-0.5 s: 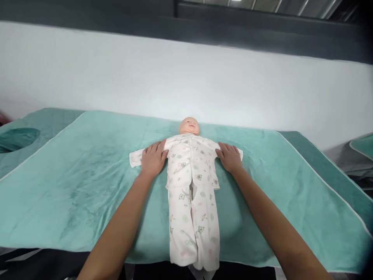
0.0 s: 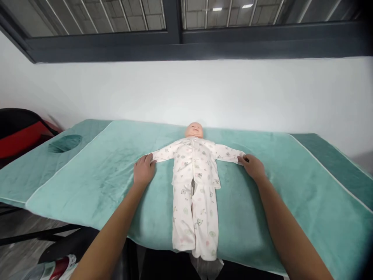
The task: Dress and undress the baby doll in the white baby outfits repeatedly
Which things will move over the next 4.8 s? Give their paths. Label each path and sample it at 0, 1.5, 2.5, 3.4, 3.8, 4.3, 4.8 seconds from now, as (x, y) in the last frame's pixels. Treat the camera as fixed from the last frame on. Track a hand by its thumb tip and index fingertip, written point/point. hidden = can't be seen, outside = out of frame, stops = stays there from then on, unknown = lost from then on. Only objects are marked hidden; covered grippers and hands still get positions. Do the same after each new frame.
left hand: (154, 160)/(152, 154) (149, 164)/(150, 156) (149, 164)/(151, 158) (147, 164)/(149, 156) (148, 164)/(149, 156) (147, 164)/(149, 156) (145, 171)/(148, 159)
right hand: (240, 156)/(243, 162) (209, 195)/(214, 201) (185, 263)/(180, 269) (204, 238)/(205, 240) (170, 161)/(175, 147) (169, 175)/(170, 165) (226, 162)/(229, 151)

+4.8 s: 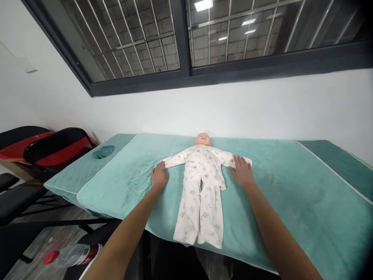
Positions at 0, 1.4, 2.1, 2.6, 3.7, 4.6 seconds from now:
bundled white baby outfit: hidden (114, 228) (267, 191) (263, 190) (271, 189) (271, 189)
left hand: (163, 173)/(165, 163) (118, 229)/(101, 221) (214, 214)/(217, 201) (187, 185)/(190, 182) (198, 147)/(203, 144) (199, 152)/(202, 153)
right hand: (232, 166)/(234, 157) (218, 179)/(224, 162) (261, 184)/(273, 167) (258, 179)/(269, 168) (204, 144)/(206, 149) (203, 156)/(205, 160)

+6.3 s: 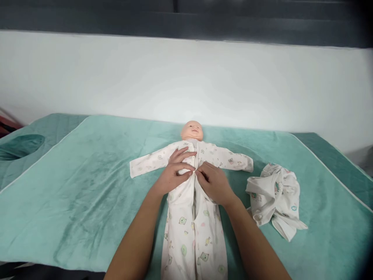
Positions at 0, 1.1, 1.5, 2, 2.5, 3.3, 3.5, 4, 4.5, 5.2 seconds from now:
baby doll: (193, 174) (193, 174) (193, 174) (193, 174) (189, 171) (196, 170) (195, 169) (194, 166) (194, 166) (187, 166)
white printed baby shirt: (194, 166) (217, 169) (217, 169) (180, 155) (167, 171) (165, 177) (161, 177) (167, 174) (222, 170) (221, 167)
left hand: (192, 171)/(196, 173) (163, 157)/(162, 155) (161, 158)/(160, 152) (160, 148)/(162, 147) (154, 151)/(159, 149) (152, 167)/(160, 151) (150, 170)/(157, 149) (161, 161)/(160, 151) (218, 153)/(216, 144) (215, 156)/(217, 152)
right hand: (197, 172)/(200, 179) (241, 166)/(253, 157) (231, 170)/(243, 156) (183, 157)/(180, 152) (160, 161)/(157, 157) (168, 152)/(165, 148) (166, 154)/(164, 151) (212, 152)/(214, 142) (225, 152)/(222, 150) (231, 149)/(227, 153)

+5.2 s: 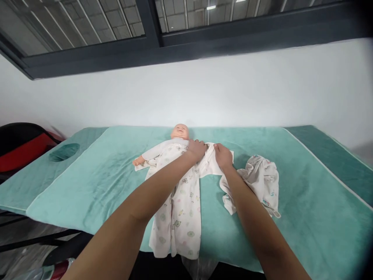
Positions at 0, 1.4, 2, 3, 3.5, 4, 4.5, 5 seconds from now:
white printed baby pants: (177, 207) (177, 207) (173, 200) (173, 209) (178, 199) (179, 201) (177, 203) (177, 205)
left hand: (202, 152)/(206, 148) (199, 149)/(201, 143) (160, 159)/(160, 150) (161, 162)/(157, 170) (164, 174)/(163, 163) (164, 173)/(159, 169) (163, 170)/(162, 169) (160, 185)/(162, 170)
right hand: (216, 144)/(214, 148) (227, 140)/(224, 142) (185, 158)/(186, 148) (180, 162)/(192, 168) (186, 150)/(193, 157) (185, 153)/(191, 159) (186, 159)/(195, 165) (192, 176)/(195, 176)

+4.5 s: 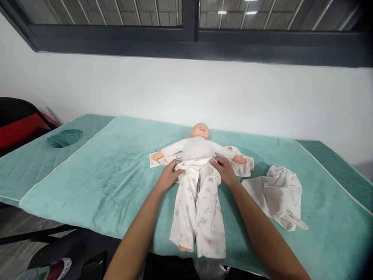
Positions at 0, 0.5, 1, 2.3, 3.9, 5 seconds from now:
white printed baby pants: (198, 205) (197, 207) (196, 207) (199, 218) outside (166, 204)
left hand: (183, 169)/(181, 168) (185, 185)/(183, 169) (185, 183)/(182, 172) (194, 245)/(185, 205) outside (148, 227)/(146, 209)
right hand: (211, 160)/(218, 168) (214, 178)/(218, 179) (215, 178)/(218, 178) (218, 248)/(216, 210) outside (177, 190)/(174, 178)

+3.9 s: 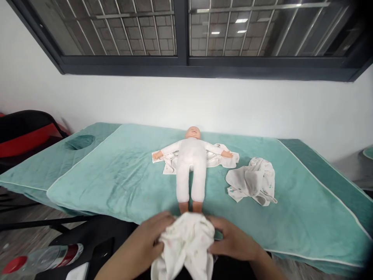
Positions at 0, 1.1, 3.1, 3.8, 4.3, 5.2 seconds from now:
white printed baby shirt: (216, 158) (216, 158) (216, 158) (188, 161) (185, 167) (162, 204)
white printed baby pants: (185, 245) (166, 190) (166, 190) (166, 190) (173, 186) (139, 202)
left hand: (160, 239)/(178, 229) (152, 195)/(151, 182) (127, 154)/(128, 147) (184, 156)/(185, 156) (179, 166)/(179, 163) (145, 205)/(138, 197)
right hand: (201, 258)/(196, 243) (173, 174)/(171, 166) (165, 135)/(171, 140) (189, 162)/(193, 162) (185, 177)/(188, 167) (187, 194)/(178, 179)

